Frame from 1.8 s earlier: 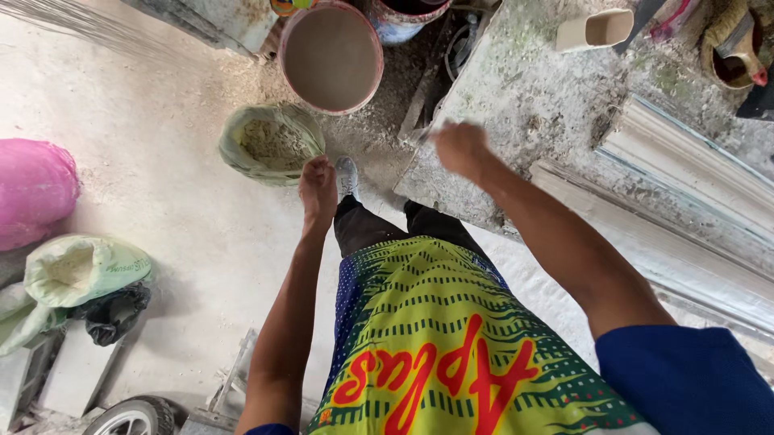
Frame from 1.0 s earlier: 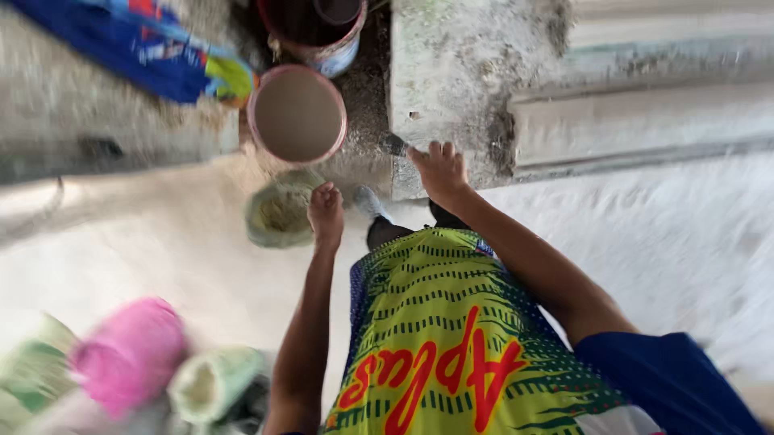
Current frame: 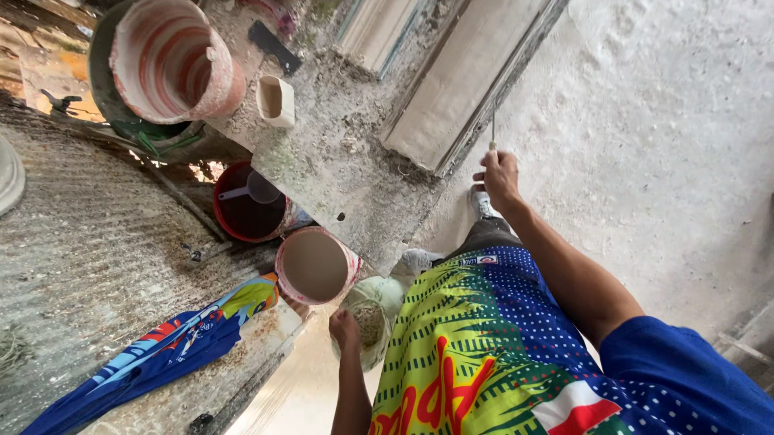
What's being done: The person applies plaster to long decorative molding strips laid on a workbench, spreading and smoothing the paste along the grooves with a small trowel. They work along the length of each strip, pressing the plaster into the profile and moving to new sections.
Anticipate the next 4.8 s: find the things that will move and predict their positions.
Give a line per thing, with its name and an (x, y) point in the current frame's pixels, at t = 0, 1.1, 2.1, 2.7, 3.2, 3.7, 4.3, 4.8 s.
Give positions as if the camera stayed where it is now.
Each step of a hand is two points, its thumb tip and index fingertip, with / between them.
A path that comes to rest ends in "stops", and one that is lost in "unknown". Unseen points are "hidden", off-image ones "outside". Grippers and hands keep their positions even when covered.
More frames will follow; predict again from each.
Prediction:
small metal trowel: (493, 137) (491, 104) (449, 143) (429, 162) (441, 137) (337, 253) (363, 251) (468, 142)
left hand: (346, 302)/(344, 302) (346, 255)/(345, 257) (456, 241)/(447, 242) (441, 223)/(432, 223) (433, 234)/(426, 235) (401, 291)/(394, 291) (343, 323)/(340, 323) (337, 284)/(331, 284)
right hand: (489, 151)/(489, 154) (479, 124)/(488, 114) (461, 140)/(468, 132) (449, 155)/(451, 151) (449, 142)/(457, 133) (354, 242)/(336, 243) (373, 248)/(385, 243) (468, 153)/(465, 142)

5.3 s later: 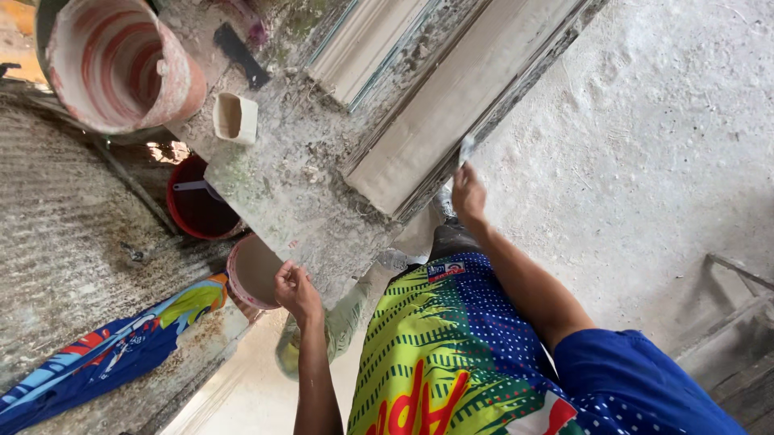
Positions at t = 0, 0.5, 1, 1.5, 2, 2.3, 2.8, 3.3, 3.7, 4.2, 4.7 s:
small metal trowel: (466, 152) (498, 117) (566, 37) outside outside outside outside outside outside outside outside
left hand: (300, 262)/(289, 257) (330, 242)/(320, 237) (360, 245)/(352, 242) (430, 223)/(420, 222) (531, 150)/(519, 152) (611, 20)/(595, 22) outside outside outside outside outside
right hand: (455, 162)/(461, 154) (491, 135)/(491, 126) (550, 65)/(553, 59) outside outside outside outside outside outside outside outside

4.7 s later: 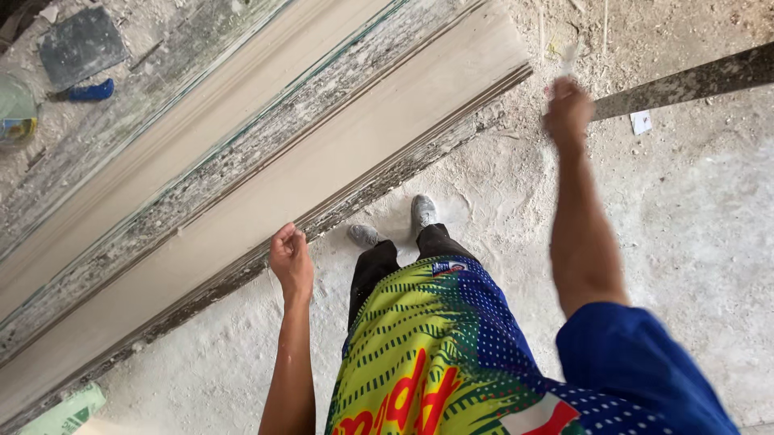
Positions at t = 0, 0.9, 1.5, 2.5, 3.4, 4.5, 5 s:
small metal trowel: (568, 63) (528, 87) (406, 80) (406, 31) outside outside outside
left hand: (299, 232)/(293, 225) (302, 248)/(296, 241) (292, 246)/(288, 242) (294, 242)/(289, 239) (328, 223)/(323, 221) (318, 199)/(313, 196) (323, 199)/(318, 196)
right hand: (555, 80)/(543, 93) (536, 101)/(533, 101) (409, 97)/(410, 77) (426, 30)/(428, 26) outside outside outside

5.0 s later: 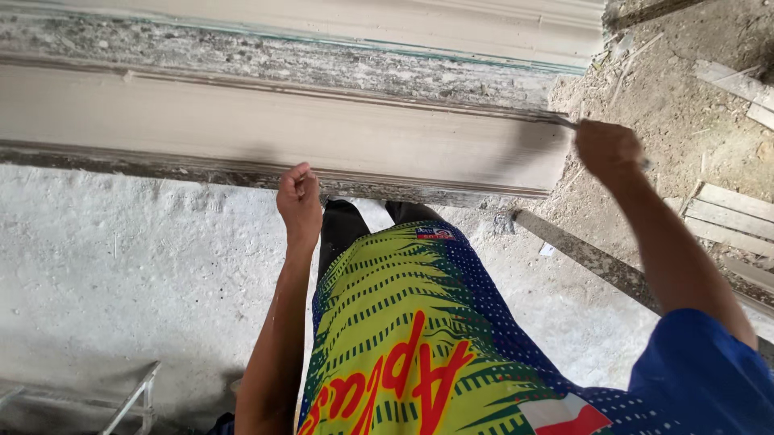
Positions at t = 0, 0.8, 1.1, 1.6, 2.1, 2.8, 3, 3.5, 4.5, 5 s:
small metal trowel: (568, 122) (585, 122) (536, 122) (564, 121) (406, 103) (582, 100) (466, 92) (586, 100) (593, 116) (547, 118)
left hand: (312, 176)/(308, 169) (315, 177)/(311, 172) (311, 171)/(310, 165) (312, 182)/(310, 177) (315, 177)/(312, 171) (301, 185)/(298, 179) (302, 180)/(299, 173) (295, 194)/(293, 188) (276, 192)/(275, 186) (287, 202)/(285, 195)
right hand: (586, 138)/(604, 143) (602, 139)/(611, 143) (552, 144)/(560, 125) (585, 133)/(564, 117) (412, 117)/(408, 104) (593, 113)/(585, 97) (481, 103)/(480, 89) (601, 105)/(577, 92) (580, 110)/(579, 106) (553, 129)/(561, 120)

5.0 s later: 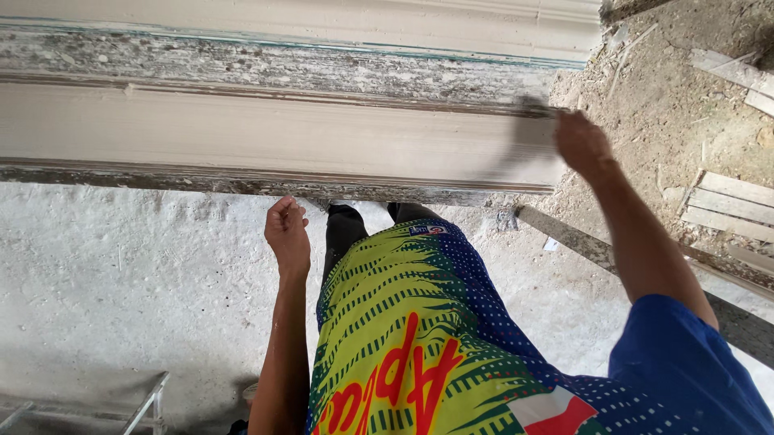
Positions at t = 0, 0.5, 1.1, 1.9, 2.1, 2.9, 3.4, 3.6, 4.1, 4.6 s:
small metal trowel: (551, 112) (552, 105) (454, 81) (316, 67) (200, 59) (41, 36) outside outside outside outside
left hand: (294, 207)/(292, 200) (296, 192)/(296, 187) (283, 184)/(281, 179) (241, 210)/(240, 203) (184, 204)/(186, 198) outside outside outside outside outside
right hand: (558, 123)/(567, 114) (538, 102)/(546, 105) (466, 94)/(465, 95) (318, 72)/(315, 64) (206, 64)/(214, 60) (32, 46)/(54, 34) outside outside outside outside

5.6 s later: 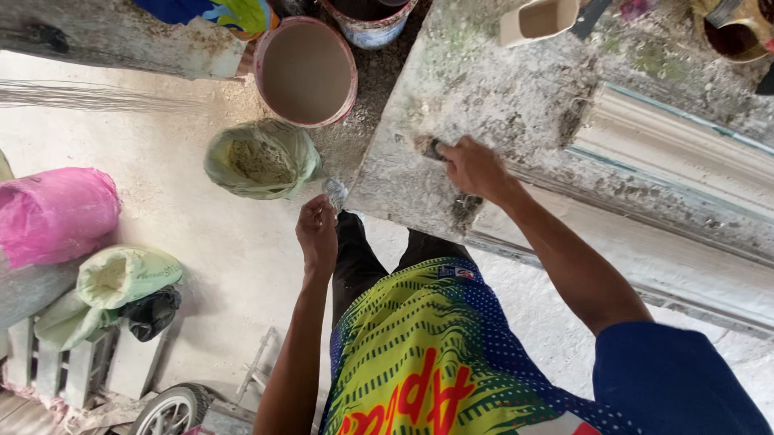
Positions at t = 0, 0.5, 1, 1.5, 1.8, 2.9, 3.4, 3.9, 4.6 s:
small metal trowel: (437, 150) (413, 160) (386, 133) (442, 171) (427, 167) (493, 94) (386, 180) (399, 193) (437, 182)
left hand: (329, 205)/(328, 199) (289, 190)/(291, 183) (268, 192)/(271, 187) (280, 196)/(282, 191) (305, 191)/(305, 183) (332, 180)/(332, 172) (312, 189)/(313, 183) (323, 194)/(324, 187) (324, 195)/(326, 186)
right hand: (444, 164)/(434, 148) (429, 175)/(427, 172) (392, 151)/(397, 152) (446, 191)/(450, 178) (414, 181)/(431, 156) (480, 116)/(496, 97) (391, 191)/(397, 204) (396, 218)/(398, 212) (434, 211)/(437, 212)

